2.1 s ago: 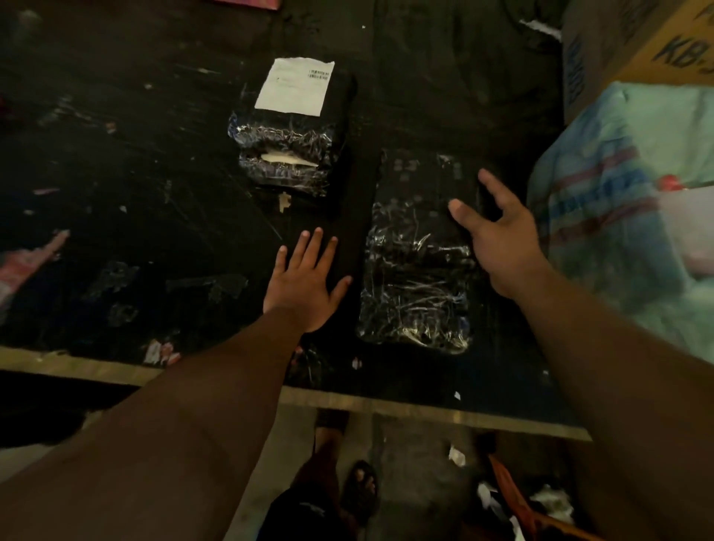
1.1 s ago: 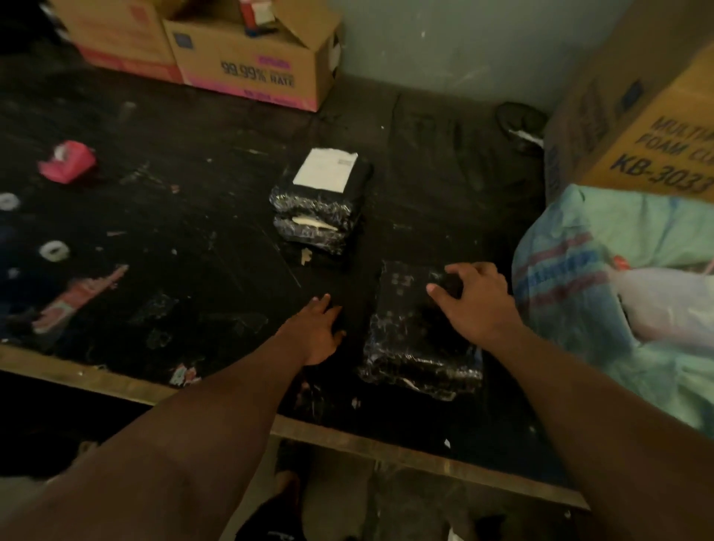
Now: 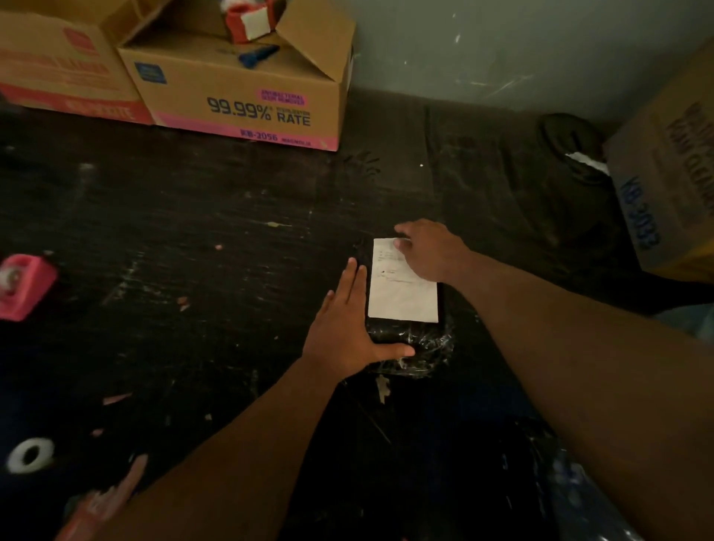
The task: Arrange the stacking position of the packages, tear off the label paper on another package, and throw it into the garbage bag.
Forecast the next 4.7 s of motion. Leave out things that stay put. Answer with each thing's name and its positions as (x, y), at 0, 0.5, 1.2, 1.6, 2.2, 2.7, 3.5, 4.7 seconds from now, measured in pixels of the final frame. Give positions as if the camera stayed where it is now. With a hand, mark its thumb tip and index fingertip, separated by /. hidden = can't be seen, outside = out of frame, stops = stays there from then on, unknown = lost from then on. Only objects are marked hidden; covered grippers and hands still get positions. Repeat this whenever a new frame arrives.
white barcode label: (403, 281) (403, 282) (403, 283) (405, 284) (406, 292) (409, 296) (426, 298) (711, 320)
left hand: (412, 351)/(360, 262) (412, 352)/(359, 262) (413, 351)/(361, 262) (417, 350)/(362, 261) (416, 348)/(362, 261) (413, 350)/(362, 263) (413, 349)/(360, 262) (507, 336)/(460, 272)
right hand: (396, 240)/(396, 227) (392, 241)/(395, 238) (401, 239)/(398, 239) (399, 238)/(392, 236) (409, 245)/(400, 242) (423, 247)/(413, 246) (450, 254)/(438, 247) outside

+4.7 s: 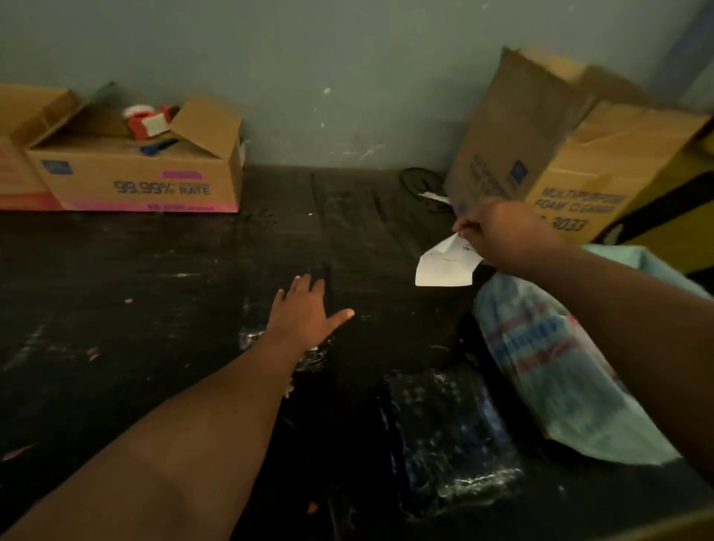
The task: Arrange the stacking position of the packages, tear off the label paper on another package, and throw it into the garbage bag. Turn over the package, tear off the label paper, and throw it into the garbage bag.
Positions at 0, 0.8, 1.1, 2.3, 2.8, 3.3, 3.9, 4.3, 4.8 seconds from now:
black plastic-wrapped package: (284, 318) (284, 318) (284, 318) (284, 318) (284, 318) (284, 318) (279, 310) (274, 313) (288, 424)
white barcode label: (447, 263) outside outside (664, 328) hidden hidden hidden hidden hidden
left hand: (352, 308)/(319, 274) (630, 345)/(576, 312) (625, 345)/(568, 309) (609, 341)/(570, 303) (379, 330)/(343, 297) (253, 381)/(218, 346) (254, 438)/(224, 400) (256, 442)/(226, 402) (227, 492)/(211, 452)
right hand: (465, 230)/(455, 233) outside outside (710, 242)/(693, 225) (474, 287)/(464, 264) (302, 304)/(304, 284) (286, 308)/(305, 283) (280, 313)/(301, 284) (305, 445)/(324, 403)

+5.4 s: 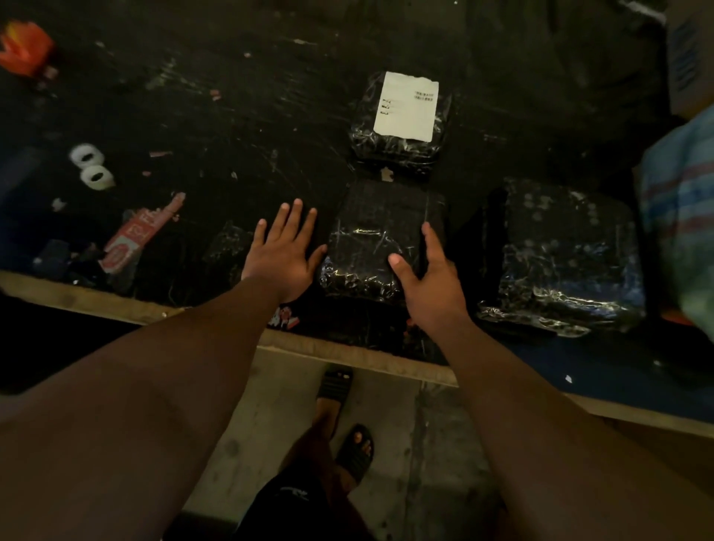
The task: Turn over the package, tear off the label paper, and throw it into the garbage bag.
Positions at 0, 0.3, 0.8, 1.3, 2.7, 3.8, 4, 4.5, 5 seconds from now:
white barcode label with handwritten numbers: (407, 107) (407, 107) (407, 107) (407, 107) (408, 129) (408, 130) (409, 129) (412, 118) (463, 52)
left hand: (320, 244)/(310, 208) (321, 244)/(310, 208) (329, 182)/(310, 193) (401, 114)/(375, 73) (410, 140)/(375, 73) (406, 148)/(374, 75) (403, 149)/(378, 74) (399, 154)/(378, 78) (398, 155)/(379, 77)
right hand: (396, 252)/(431, 220) (389, 251)/(425, 220) (396, 171)/(411, 161) (412, 109)/(419, 99) (399, 79)/(395, 74) (412, 65)/(408, 69) (412, 69)/(405, 59) (424, 46)/(419, 49) outside

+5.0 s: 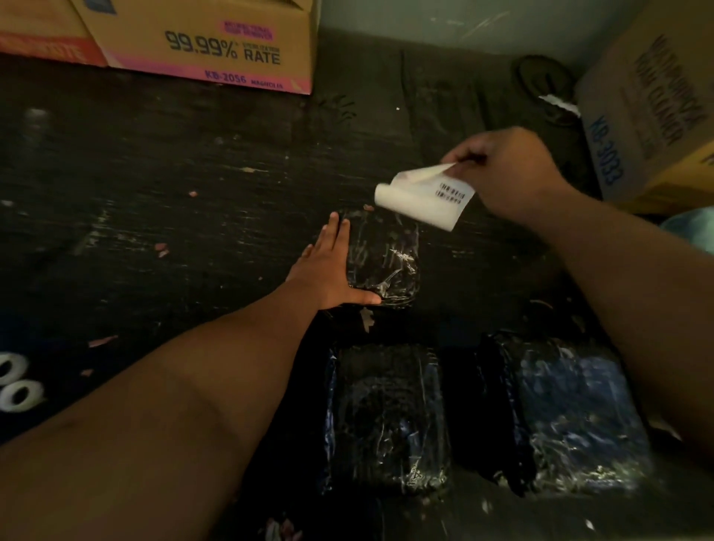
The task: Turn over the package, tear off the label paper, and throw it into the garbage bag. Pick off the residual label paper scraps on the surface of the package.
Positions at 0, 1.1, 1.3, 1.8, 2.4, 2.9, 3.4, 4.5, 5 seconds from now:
white barcode label with handwritten numbers: (427, 196) outside outside outside outside hidden hidden hidden hidden
left hand: (378, 303)/(344, 218) outside outside outside outside (433, 226)/(391, 196) (387, 266)/(366, 223) (392, 273)/(366, 222) (392, 274)/(366, 221)
right hand: (453, 165)/(443, 161) outside outside outside outside (498, 219)/(495, 197) (398, 262)/(399, 258) (393, 247)/(399, 249) (396, 243)/(402, 248)

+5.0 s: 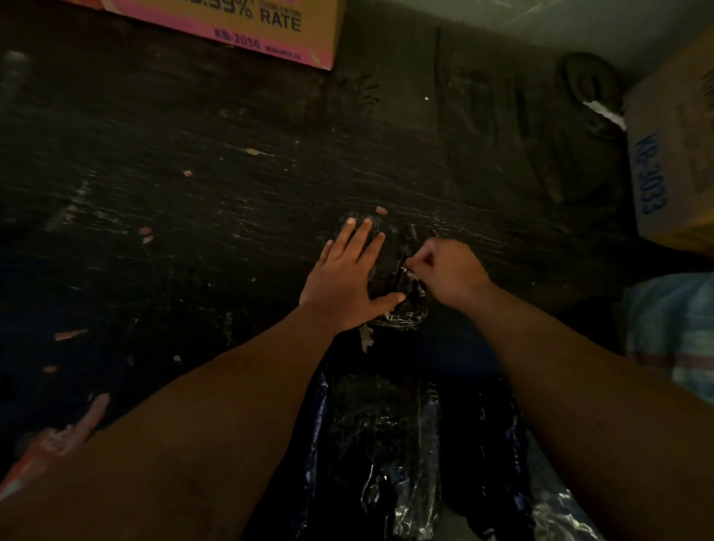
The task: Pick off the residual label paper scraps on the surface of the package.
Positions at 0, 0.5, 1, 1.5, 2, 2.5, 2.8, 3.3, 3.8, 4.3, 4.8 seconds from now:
left hand: (400, 294)/(378, 229) (401, 294)/(379, 229) (400, 294)/(378, 230) (400, 294)/(378, 230) (401, 294)/(378, 229) (399, 294)/(379, 230) (403, 293)/(379, 230) (420, 296)/(378, 231) stops
right hand: (409, 259)/(415, 265) (413, 268)/(415, 272) (413, 275)/(415, 279) (414, 272)/(417, 276) (419, 279)/(418, 277) (421, 282)/(415, 276) (432, 284)/(425, 283) (429, 271)/(428, 277) (429, 267)/(428, 277) (421, 271)/(428, 280) (418, 268)/(427, 279)

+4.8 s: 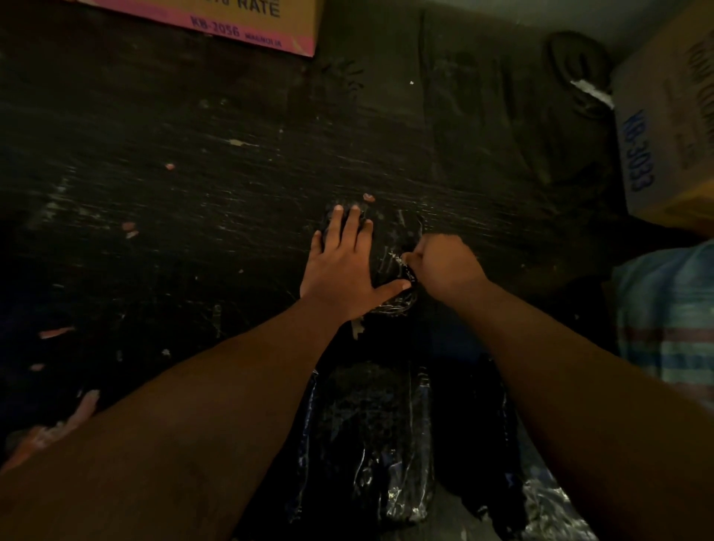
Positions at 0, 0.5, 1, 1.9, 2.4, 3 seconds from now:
black plastic-wrapped package: (376, 259) (376, 259) (372, 258) (378, 283) (375, 424) (366, 432)
left hand: (407, 280)/(365, 217) (407, 280)/(365, 217) (378, 275)/(349, 220) (290, 398)/(270, 345) (289, 465)/(268, 401) (285, 459)/(266, 403)
right hand: (406, 253)/(416, 263) (406, 249)/(417, 256) (414, 240)/(417, 250) (407, 291)/(447, 258) (422, 452)/(450, 397) (410, 464)/(447, 410)

